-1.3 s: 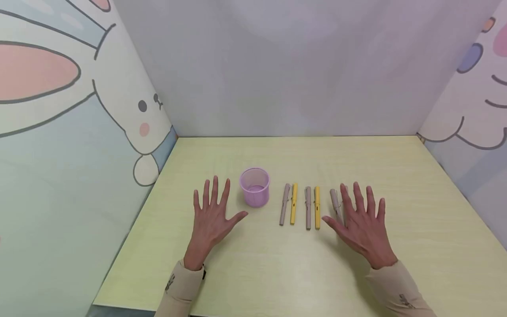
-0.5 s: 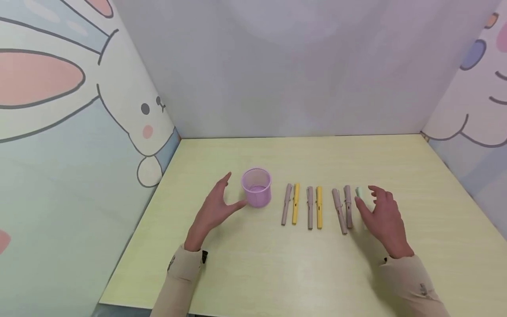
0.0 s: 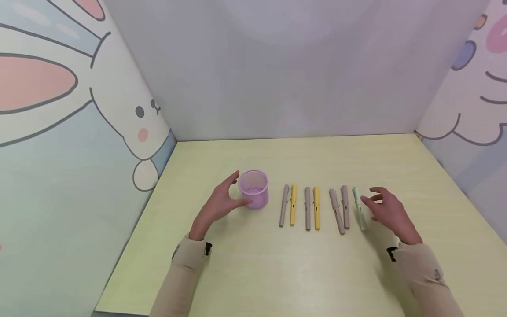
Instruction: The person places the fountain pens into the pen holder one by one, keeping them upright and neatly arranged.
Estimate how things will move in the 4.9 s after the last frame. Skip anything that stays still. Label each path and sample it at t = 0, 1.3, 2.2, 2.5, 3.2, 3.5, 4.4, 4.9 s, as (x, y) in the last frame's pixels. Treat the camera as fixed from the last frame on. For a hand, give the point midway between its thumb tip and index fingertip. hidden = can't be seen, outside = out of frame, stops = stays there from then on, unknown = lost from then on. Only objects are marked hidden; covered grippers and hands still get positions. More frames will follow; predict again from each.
mint green fountain pen: (360, 209) (359, 209) (359, 209) (360, 210) (363, 207) (362, 203) (346, 189) (335, 183)
right hand: (371, 194) (366, 196) (362, 196) (364, 196) (368, 191) (368, 186) (353, 172) (342, 165)

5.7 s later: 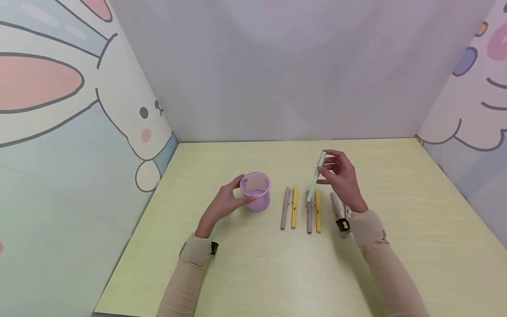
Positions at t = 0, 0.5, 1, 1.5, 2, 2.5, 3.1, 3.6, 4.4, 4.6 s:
mint green fountain pen: (315, 177) (301, 173) (284, 167) (277, 166) (271, 169) (265, 176) (259, 183) stops
right hand: (323, 160) (308, 156) (290, 151) (283, 150) (277, 154) (271, 162) (286, 162) (312, 163) (343, 173) (350, 176)

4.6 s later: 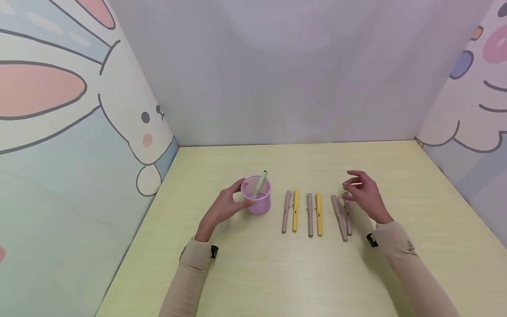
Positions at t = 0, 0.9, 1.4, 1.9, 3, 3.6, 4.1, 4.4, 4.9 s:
right hand: (349, 178) (356, 192) (355, 196) (351, 199) (351, 201) (352, 199) (353, 196) (354, 194) (357, 187)

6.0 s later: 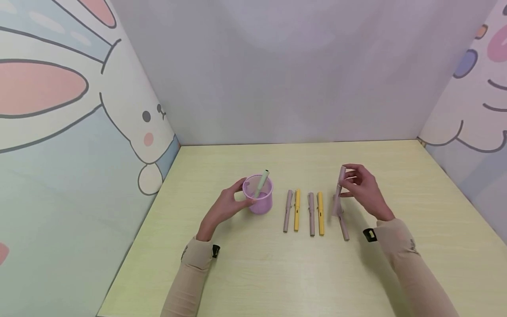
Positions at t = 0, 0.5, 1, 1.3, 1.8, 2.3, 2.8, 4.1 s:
mauve fountain pen: (338, 191) (329, 189) (321, 189) (317, 188) (311, 186) (303, 185) (292, 182) (281, 172)
right hand: (345, 174) (333, 173) (325, 172) (323, 172) (316, 170) (308, 169) (298, 166) (289, 157)

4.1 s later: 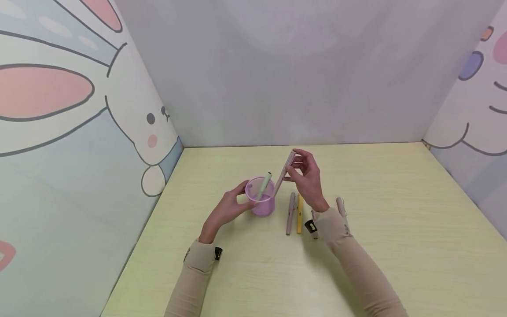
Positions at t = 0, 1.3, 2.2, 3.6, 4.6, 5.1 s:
mauve fountain pen: (283, 174) (266, 186) stops
right hand: (291, 159) (290, 166) (317, 169) (345, 182) (351, 194) (347, 199)

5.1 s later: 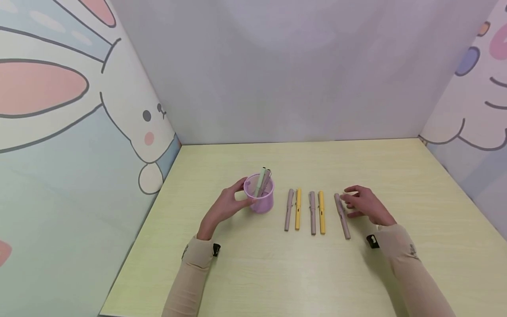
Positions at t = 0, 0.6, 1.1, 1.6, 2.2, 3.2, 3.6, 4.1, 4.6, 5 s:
mauve fountain pen: (342, 216) (342, 216) (342, 215) (341, 216) (340, 213) (330, 199) (325, 195) (317, 191) (310, 187) (302, 185)
right hand: (345, 195) (342, 199) (341, 202) (341, 203) (342, 197) (333, 182) (328, 177) (323, 174) (315, 170) (306, 168)

